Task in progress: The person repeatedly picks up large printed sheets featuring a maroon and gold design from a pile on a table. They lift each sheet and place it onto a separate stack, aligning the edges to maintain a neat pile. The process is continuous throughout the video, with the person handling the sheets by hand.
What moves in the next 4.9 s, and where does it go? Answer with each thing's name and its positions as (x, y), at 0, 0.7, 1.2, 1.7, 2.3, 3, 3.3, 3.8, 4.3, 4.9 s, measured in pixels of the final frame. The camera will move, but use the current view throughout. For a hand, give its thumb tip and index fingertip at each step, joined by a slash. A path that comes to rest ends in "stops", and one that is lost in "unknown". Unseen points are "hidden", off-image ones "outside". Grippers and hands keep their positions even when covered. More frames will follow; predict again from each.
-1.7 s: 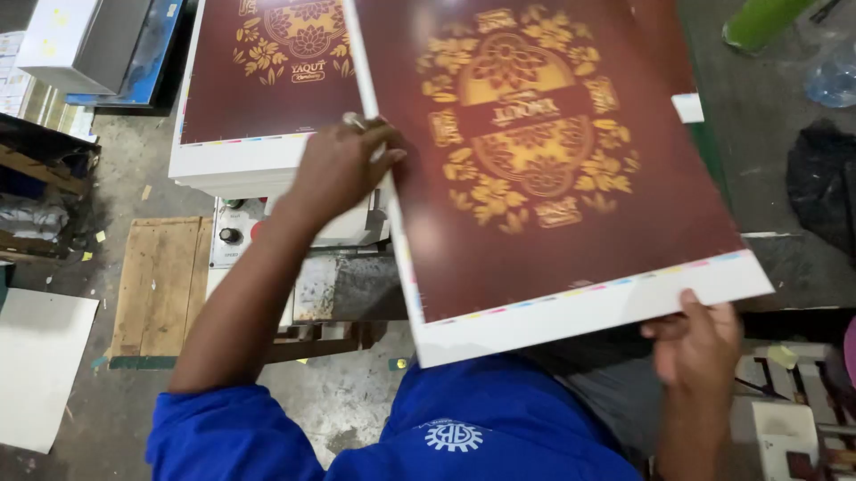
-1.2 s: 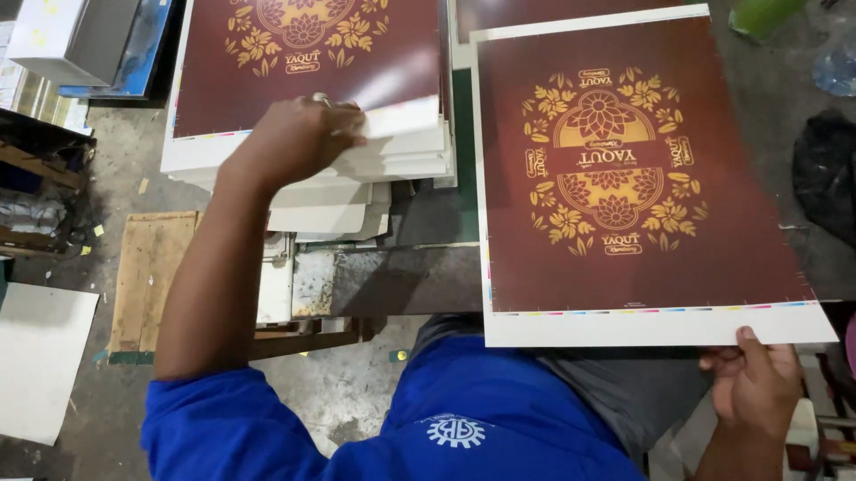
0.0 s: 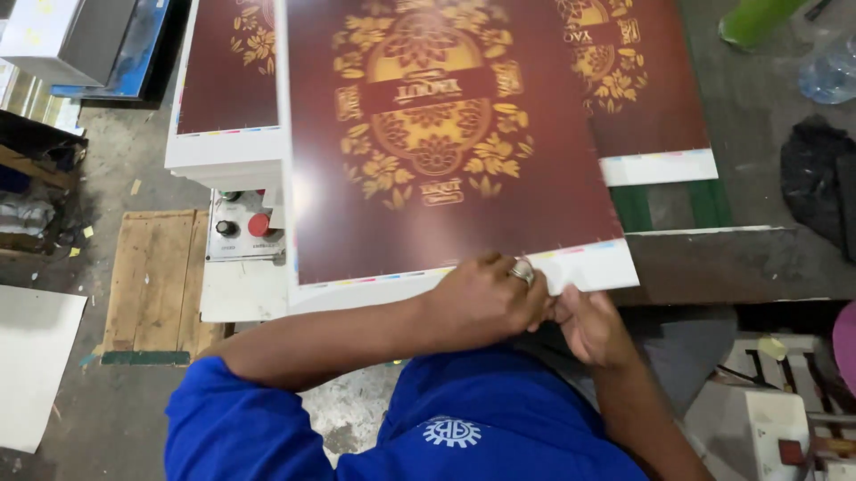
maroon and gold printed sheet: (428, 91) (603, 153) (614, 164) (587, 101) (591, 17) (591, 17) hidden hidden hidden hidden
maroon and gold printed sheet: (234, 53) (234, 53) (326, 21) (356, 39) (416, 91) (582, 158) (612, 172) (585, 94) (601, 39) hidden
maroon and gold printed sheet: hidden hidden hidden (221, 56) (221, 56) (221, 56) (323, 38) (342, 44) (408, 94) (572, 145)
left hand: (536, 302)/(528, 274) (378, 163)/(366, 117) (347, 108)/(349, 108) (399, 177)/(405, 169) (526, 302)/(517, 271) (376, 160)/(360, 110) (339, 96)/(341, 99) (405, 172)/(397, 168) (525, 290)/(511, 274) (378, 163)/(365, 111)
right hand: (566, 290)/(539, 277) (735, 324)/(737, 312) (739, 331)/(736, 318) (702, 230)/(706, 214) (551, 269)/(533, 253) (734, 323)/(734, 303) (747, 340)/(745, 332) (705, 229)/(704, 218) (567, 286)/(549, 258) (730, 321)/(727, 317)

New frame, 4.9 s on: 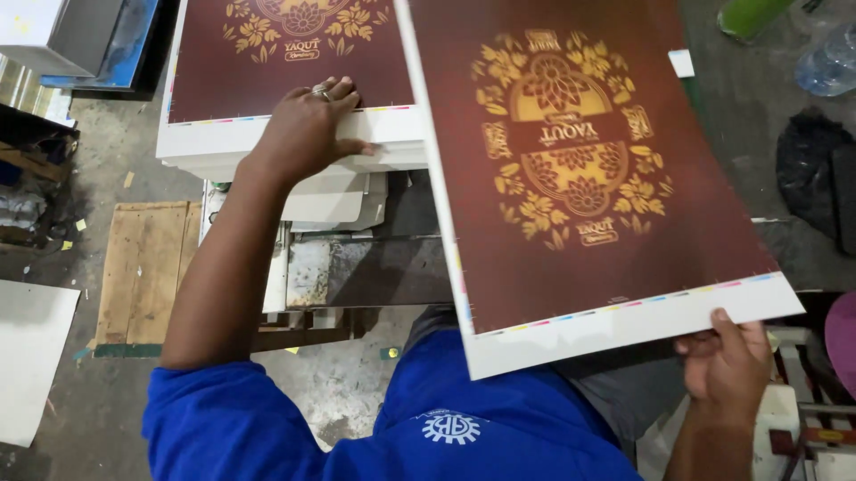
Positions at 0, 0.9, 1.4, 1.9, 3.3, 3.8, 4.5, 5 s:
maroon and gold printed sheet: (567, 134) (585, 106) (586, 41) (586, 41) hidden hidden hidden hidden
maroon and gold printed sheet: (297, 24) (333, 21) (382, 73) (504, 103) (576, 54) (576, 54) hidden hidden
maroon and gold printed sheet: hidden (183, 56) (183, 56) (183, 56) (328, 35) (411, 85) (596, 129) (624, 151)
left hand: (369, 150)/(355, 96) (392, 149)/(395, 139) (506, 264)/(488, 253) (393, 127)/(389, 129) (415, 196)/(404, 190) (517, 305)/(502, 284) (328, 112)/(302, 79) (345, 152)/(310, 91)
right hand: (717, 311)/(714, 308) (696, 255)/(702, 236) (571, 273)/(560, 245) (658, 276)/(657, 264) (674, 233)/(680, 216) (549, 270)/(529, 264) (732, 299)/(731, 297) (758, 319)/(755, 317)

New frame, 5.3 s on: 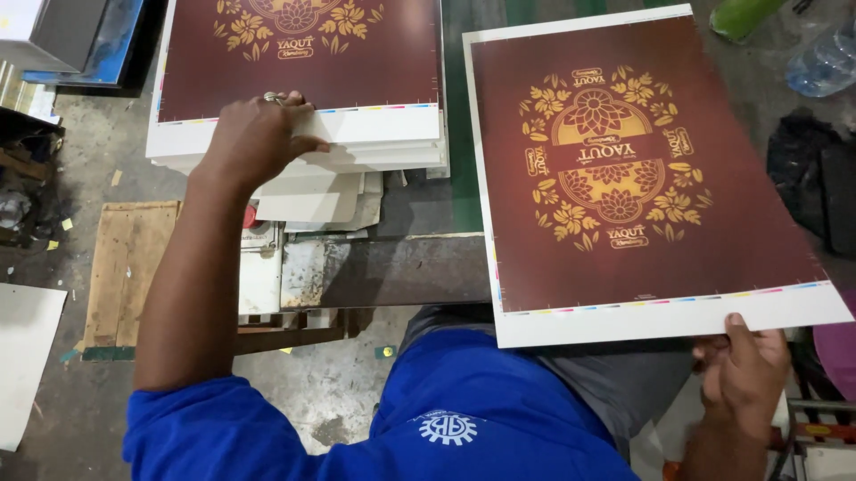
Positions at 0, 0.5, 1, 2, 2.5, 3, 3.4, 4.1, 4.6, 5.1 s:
maroon and gold printed sheet: (606, 152) (577, 93) outside outside hidden hidden hidden hidden hidden hidden
maroon and gold printed sheet: (300, 20) outside outside outside (542, 65) outside outside outside outside hidden
maroon and gold printed sheet: hidden hidden hidden outside outside outside (355, 24) (584, 115) (574, 54) outside
maroon and gold printed sheet: hidden hidden hidden hidden hidden hidden (170, 0) (170, 0) (303, 2) (318, 14)
left hand: (327, 149)/(310, 112) (300, 102)/(292, 118) (304, 131)/(312, 114) (392, 140)/(380, 110) (391, 147)/(343, 91) (315, 98)/(319, 99) (522, 229)/(508, 197) (359, 145)/(346, 120) (345, 150)/(347, 141) (424, 216)/(424, 184)
right hand: (735, 312)/(729, 308) (683, 241)/(689, 230) (631, 51)/(630, 44) (611, 198)/(617, 182) (632, 221)/(633, 209) (591, 120)/(582, 124) (536, 197)/(513, 203) (715, 273)/(716, 258) (686, 193)/(687, 180) (607, 193)/(603, 174)

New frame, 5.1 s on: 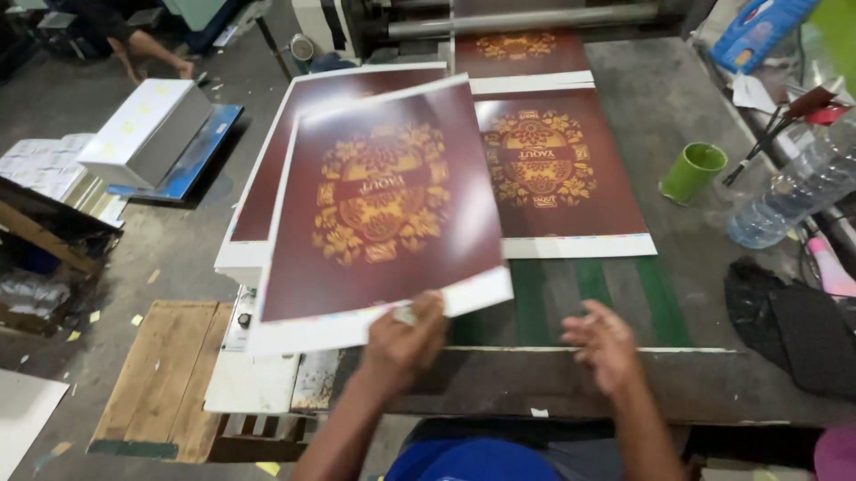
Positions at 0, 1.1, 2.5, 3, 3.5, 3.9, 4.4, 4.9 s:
maroon and gold printed sheet: (384, 184) (577, 275) (553, 117) (553, 117) (553, 117) hidden hidden hidden
maroon and gold printed sheet: (270, 160) (359, 145) (570, 232) (580, 279) (555, 221) (513, 114) stops
maroon and gold printed sheet: hidden hidden (366, 133) (364, 143) (387, 186) (413, 210) (532, 237) (563, 276)
maroon and gold printed sheet: hidden hidden hidden hidden (284, 173) (284, 173) (284, 173) (301, 151)
left hand: (433, 323)/(436, 297) (361, 246)/(369, 245) (404, 268)/(391, 215) (346, 214)/(346, 214) (381, 286)/(385, 273) (507, 373)/(508, 340) (387, 267)/(372, 216) (341, 198)/(340, 197)
right hand: (591, 321)/(587, 304) (696, 427)/(696, 413) (690, 386)/(689, 371) (686, 441)/(691, 423) (650, 348)/(641, 342) (546, 375)/(538, 352) (653, 386)/(656, 370) (685, 431)/(686, 408)

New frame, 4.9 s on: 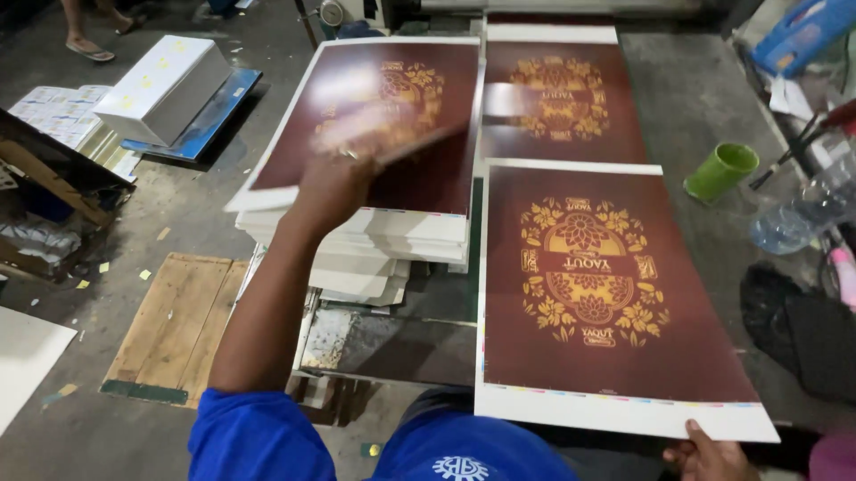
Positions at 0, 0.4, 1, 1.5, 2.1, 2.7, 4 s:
maroon and gold printed sheet: (588, 265) (591, 250) (619, 179) (619, 179) (619, 179) hidden hidden
maroon and gold printed sheet: (374, 114) (456, 157) (438, 178) (505, 223) (590, 268) (581, 228) (579, 126)
maroon and gold printed sheet: hidden (314, 139) (314, 139) (314, 139) (388, 114) (476, 155) (598, 261)
left hand: (372, 169)/(371, 168) (410, 261)/(410, 251) (473, 333)/(475, 309) (443, 275)/(435, 261) (383, 206)/(383, 197) (440, 255)/(437, 253) (406, 249)/(403, 209)
right hand: (689, 425)/(691, 404) (679, 410)/(682, 397) (603, 367)/(603, 345) (627, 371)/(628, 357) (702, 435)/(707, 418) (664, 367)/(670, 356) (702, 438)/(708, 421)

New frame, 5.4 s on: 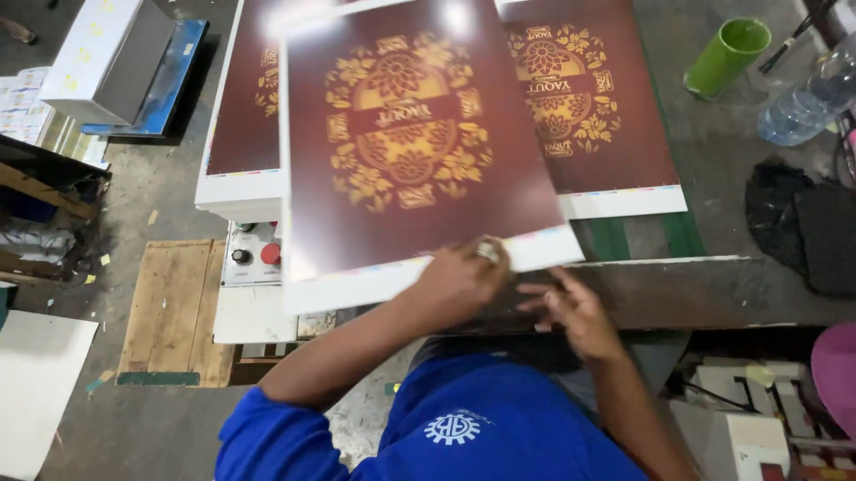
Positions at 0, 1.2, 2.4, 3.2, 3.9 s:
maroon and gold printed sheet: (404, 115) (583, 191) (545, 39) (545, 39) hidden
maroon and gold printed sheet: (247, 87) (303, 62) (424, 124) (585, 181) (542, 118)
maroon and gold printed sheet: hidden hidden (246, 75) (320, 43) (336, 85)
left hand: (496, 279)/(499, 253) (342, 129)/(341, 126) (517, 286)/(509, 255) (374, 171)/(369, 155) (409, 215)/(408, 198)
right hand: (554, 291)/(548, 264) (716, 337)/(718, 327) (558, 272)/(548, 264) (719, 329)/(719, 319) (661, 252)/(660, 238)

